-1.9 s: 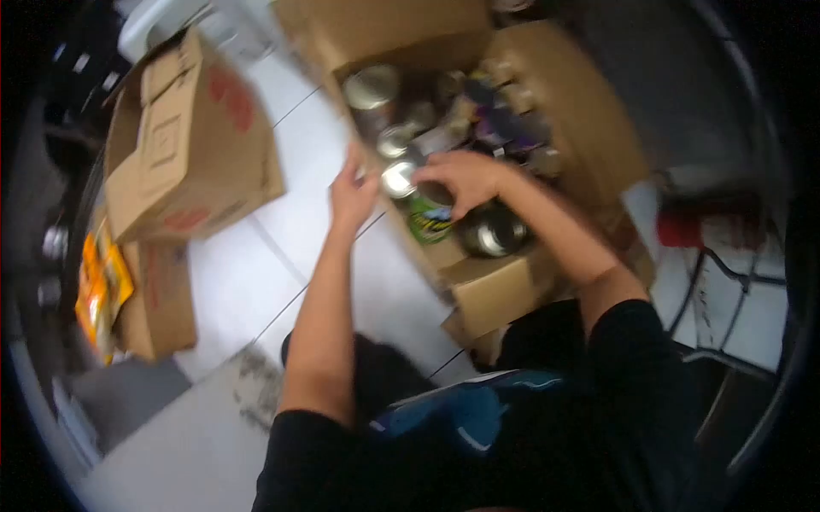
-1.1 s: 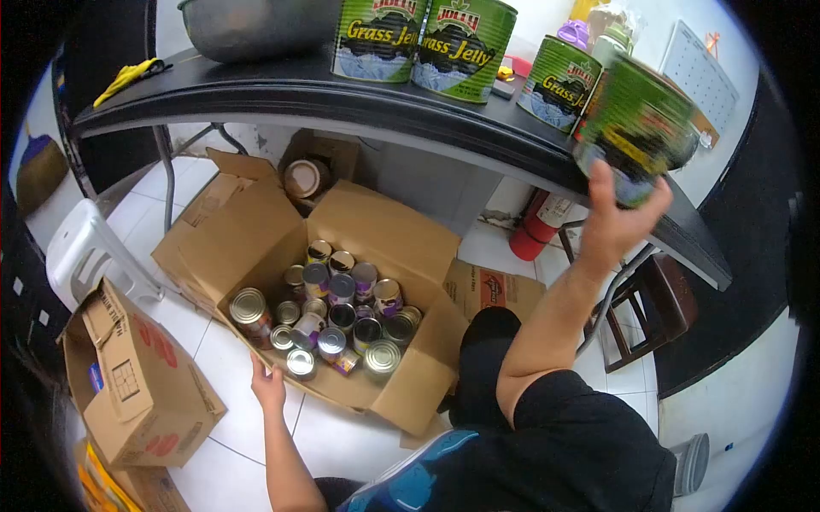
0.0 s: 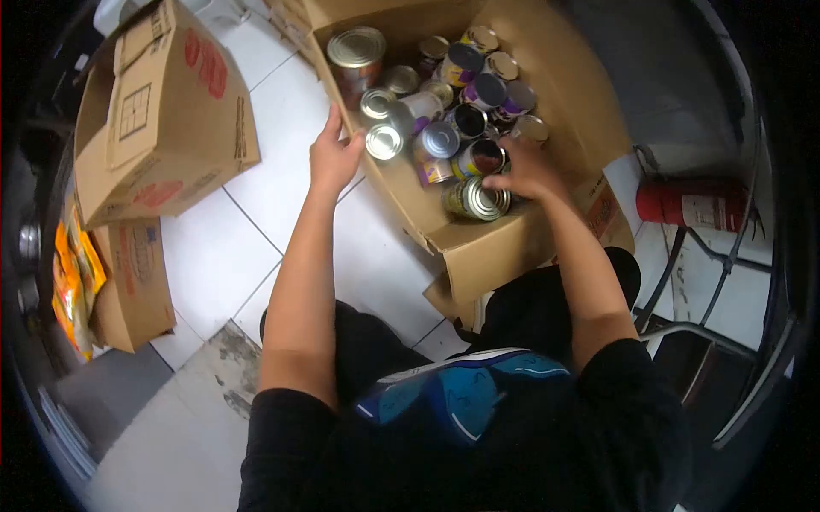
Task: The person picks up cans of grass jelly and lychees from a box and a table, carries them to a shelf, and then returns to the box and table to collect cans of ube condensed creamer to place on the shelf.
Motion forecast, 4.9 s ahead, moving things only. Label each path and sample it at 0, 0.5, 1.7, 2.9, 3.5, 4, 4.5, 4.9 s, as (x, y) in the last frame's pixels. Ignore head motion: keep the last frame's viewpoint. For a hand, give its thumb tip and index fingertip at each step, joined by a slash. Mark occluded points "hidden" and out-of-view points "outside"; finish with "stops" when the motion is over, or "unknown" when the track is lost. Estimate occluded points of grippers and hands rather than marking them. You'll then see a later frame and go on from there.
green grass jelly can: (529, 184) (529, 184) (529, 184) (507, 178) hidden hidden hidden hidden
right hand: (489, 183)/(496, 142) (499, 213)/(482, 170) unknown

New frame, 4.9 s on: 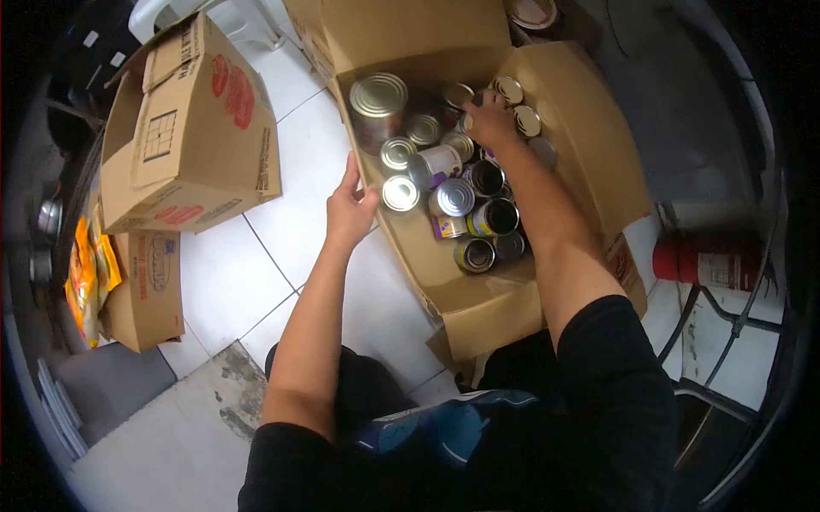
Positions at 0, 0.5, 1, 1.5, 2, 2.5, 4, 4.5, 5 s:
left hand: (373, 187)/(350, 154) (380, 188)/(352, 158) (374, 190)/(349, 156) (384, 194)/(354, 169) (442, 393)/(424, 368) unknown
right hand: (471, 127)/(465, 107) (491, 151)/(478, 134) (476, 171)/(466, 151) (475, 196)/(461, 180) (485, 359)/(479, 336) unknown

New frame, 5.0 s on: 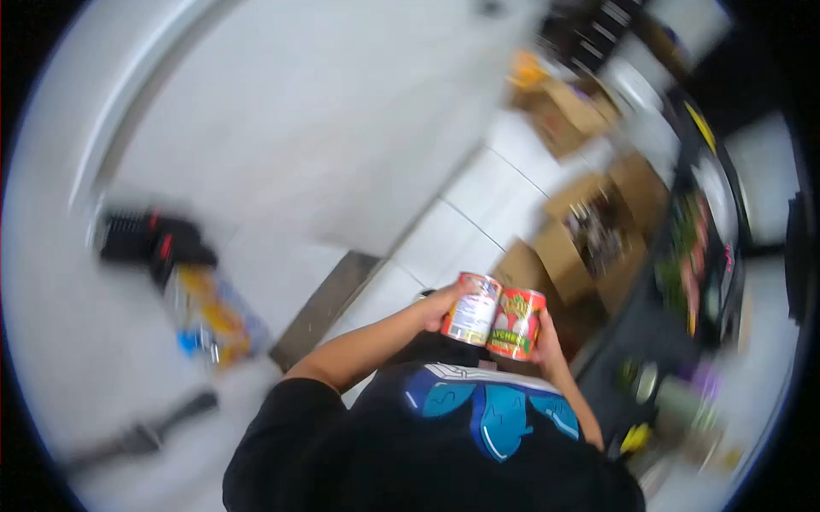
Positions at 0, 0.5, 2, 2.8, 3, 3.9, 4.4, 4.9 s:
red lychee can: (471, 308) (373, 345) (93, 176) (99, 115) (107, 102) (138, 54) (151, 28) (135, 16)
red lychee can: (515, 323) (395, 291) (111, 117) (120, 61) (127, 55) (153, 26) (163, 16) (165, 3)
left hand: (474, 280)/(493, 290) (340, 347)/(360, 318) (75, 179)/(93, 161) (86, 118)/(100, 107) (96, 102)/(108, 98) (129, 49)/(139, 48) (143, 25)/(147, 23) (138, 11)/(131, 15)
right hand: (541, 306)/(511, 302) (396, 265)/(386, 288) (116, 104)/(118, 122) (124, 50)/(124, 64) (133, 45)/(129, 57) (158, 19)/(159, 27) (166, 12)/(167, 16) (166, 0)/(167, 2)

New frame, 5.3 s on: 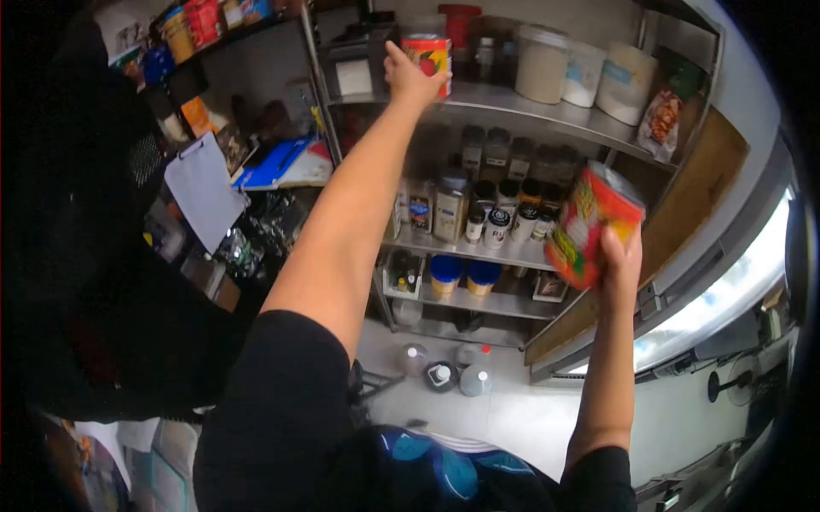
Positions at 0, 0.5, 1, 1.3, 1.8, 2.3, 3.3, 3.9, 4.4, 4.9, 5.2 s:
red lychee can: (427, 65) (443, 62) hidden hidden hidden hidden hidden hidden hidden hidden hidden
red lychee can: (593, 225) (486, 68) hidden hidden hidden hidden hidden hidden hidden hidden hidden
left hand: (447, 76)/(388, 45) (372, 434)/(371, 415) outside outside outside unknown
right hand: (604, 228)/(609, 198) (469, 56)/(482, 40) (379, 320)/(383, 306) (271, 489)/(270, 483) outside unknown

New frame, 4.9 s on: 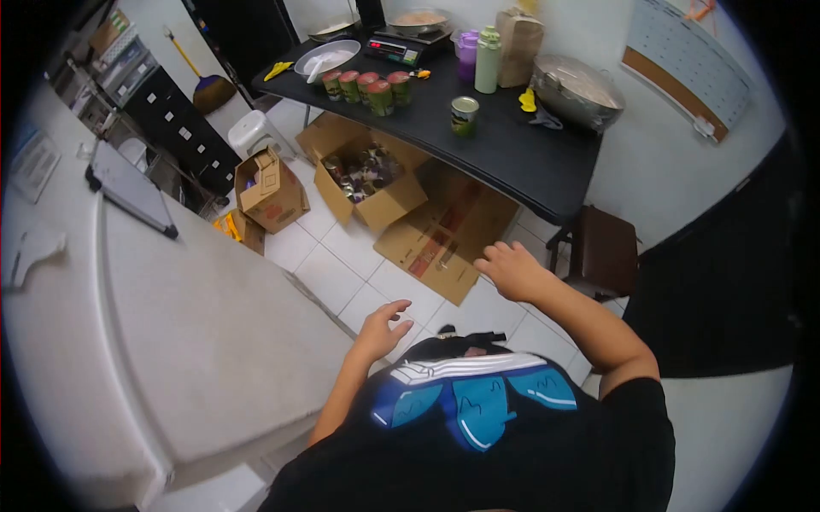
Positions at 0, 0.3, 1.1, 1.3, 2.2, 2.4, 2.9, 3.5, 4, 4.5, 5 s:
green grass jelly can: (381, 99) (381, 99) (376, 100) (380, 102) (390, 107) (388, 107) (387, 105) (367, 196) (452, 501) outside hidden
green grass jelly can: (464, 115) (464, 115) (425, 87) (408, 103) (423, 111) (430, 117) (377, 112) (390, 202) (510, 489) outside hidden
green grass jelly can: (398, 88) (398, 88) (398, 88) (398, 88) (416, 99) (416, 105) (411, 92) (397, 167) (462, 462) outside hidden
left hand: (409, 323)/(406, 302) (393, 238)/(383, 222) (389, 106)/(361, 100) (393, 104)/(366, 101) (425, 121)/(401, 103) (431, 123)/(414, 110) (379, 102)/(375, 102) (400, 192)/(367, 203) (545, 490)/(483, 504) unknown
right hand: (495, 279)/(485, 270) (441, 165)/(432, 157) (436, 92)/(422, 81) (417, 106)/(412, 89) (423, 98)/(405, 94) (425, 110)/(403, 97) (429, 97)/(401, 99) (414, 151)/(388, 180) (471, 441)/(446, 466) outside unknown

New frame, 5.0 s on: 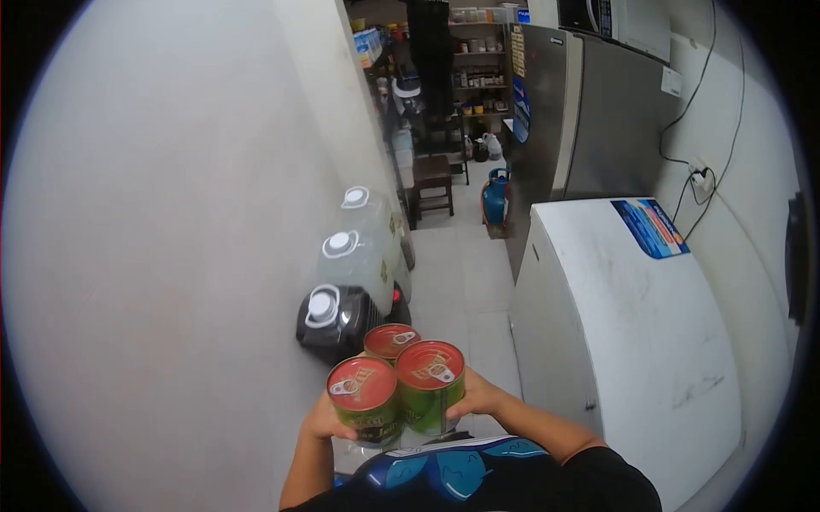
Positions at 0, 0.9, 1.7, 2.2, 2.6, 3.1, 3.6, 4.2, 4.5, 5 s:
green grass jelly can: (391, 343) (410, 135) (464, 93) (496, 100) (503, 100) hidden hidden hidden hidden hidden
green grass jelly can: (365, 399) (403, 141) (454, 94) (485, 98) (491, 98) (481, 73) (463, 53) (455, 46) stops
green grass jelly can: (430, 385) (429, 140) (471, 92) (496, 96) (500, 98) (491, 74) (472, 51) (463, 46) stops
left hand: (356, 440)/(366, 366) (398, 149)/(395, 151) (448, 87)/(457, 88) (473, 90)/(486, 91) (479, 92)/(493, 91) (477, 69)/(483, 72) (464, 51)/(464, 51) (455, 45)/(455, 45) (456, 47)/(453, 46) (457, 51)/(450, 46)
right hand: (446, 419)/(425, 361) (438, 138)/(424, 134) (474, 100)/(476, 101) (498, 102)/(503, 108) (497, 104)/(504, 109) (491, 72)/(490, 75) (475, 52)/(470, 52) (464, 45)/(461, 44) stops

